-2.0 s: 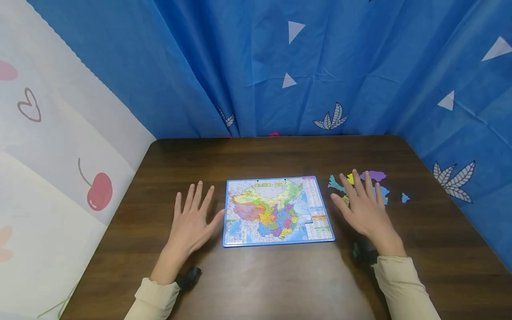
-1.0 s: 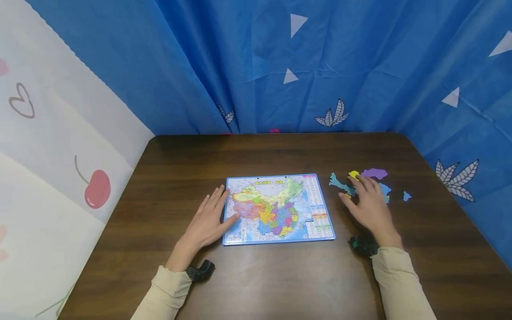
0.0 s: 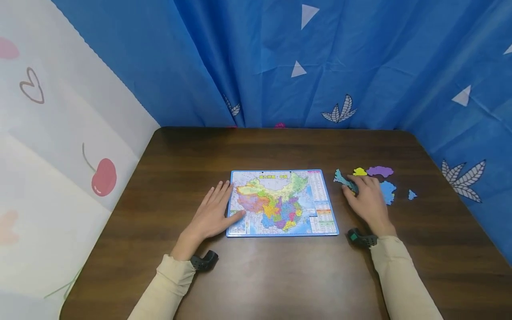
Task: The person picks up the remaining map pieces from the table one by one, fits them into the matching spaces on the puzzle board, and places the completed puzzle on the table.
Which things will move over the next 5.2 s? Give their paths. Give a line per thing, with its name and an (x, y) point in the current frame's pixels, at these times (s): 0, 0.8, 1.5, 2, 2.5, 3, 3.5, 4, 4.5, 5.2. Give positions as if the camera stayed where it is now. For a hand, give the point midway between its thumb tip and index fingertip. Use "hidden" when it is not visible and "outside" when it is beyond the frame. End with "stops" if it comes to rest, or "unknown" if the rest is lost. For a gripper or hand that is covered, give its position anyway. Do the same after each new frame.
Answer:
long teal map piece: (347, 183) (345, 182) (344, 180) (342, 179) (340, 177) (337, 176) (332, 174) (325, 174) (318, 174) (309, 175)
right hand: (350, 183) (348, 184) (347, 183) (346, 181) (344, 179) (341, 177) (336, 176) (330, 176) (324, 177) (314, 177)

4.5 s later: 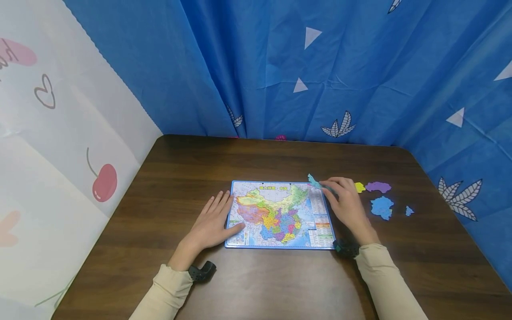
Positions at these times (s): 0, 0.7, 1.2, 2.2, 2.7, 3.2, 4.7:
long teal map piece: (318, 186) (309, 186) (303, 186) (293, 189) (287, 191) (282, 193) (276, 200)
right hand: (323, 188) (314, 188) (308, 188) (298, 192) (292, 195) (286, 195) (280, 201)

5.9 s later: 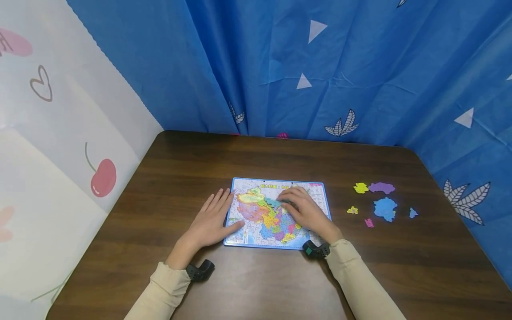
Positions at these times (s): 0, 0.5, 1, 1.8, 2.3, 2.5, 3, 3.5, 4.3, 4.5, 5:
long teal map piece: (277, 203) (278, 202) (280, 203) (280, 204) (280, 204) (280, 204) (280, 204) (280, 204) (286, 196) stops
right hand: (279, 204) (276, 205) (270, 207) (270, 208) (269, 208) (269, 208) (269, 208) (270, 208) (275, 213) stops

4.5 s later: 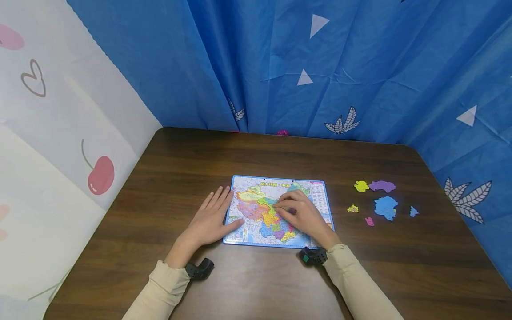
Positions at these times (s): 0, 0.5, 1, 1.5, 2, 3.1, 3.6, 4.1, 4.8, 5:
right hand: (275, 211) (275, 211) (274, 211) (277, 211) (280, 211) (296, 209) (306, 205) (312, 204) (321, 201) (324, 200)

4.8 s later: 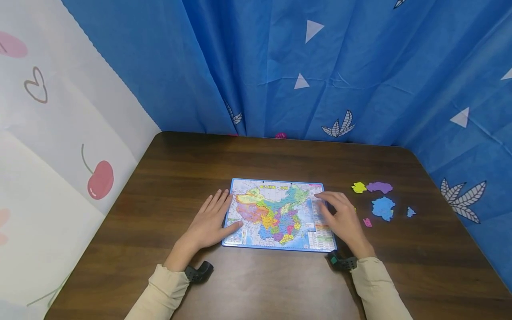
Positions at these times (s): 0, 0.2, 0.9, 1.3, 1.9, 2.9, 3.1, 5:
right hand: (318, 203) (321, 202) (332, 198) (340, 195) (351, 193) (368, 193) (371, 193) (384, 201)

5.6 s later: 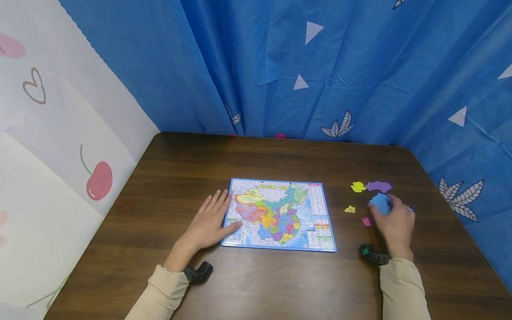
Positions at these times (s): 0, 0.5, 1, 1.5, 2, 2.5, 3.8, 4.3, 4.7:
large light blue map piece: (381, 204) (380, 203) (381, 201) (380, 199) (371, 196) (365, 196) (356, 192) (351, 192) (347, 192)
right hand: (385, 202) (385, 202) (386, 202) (386, 199) (380, 193) (374, 197) (368, 192) (365, 191) (360, 191)

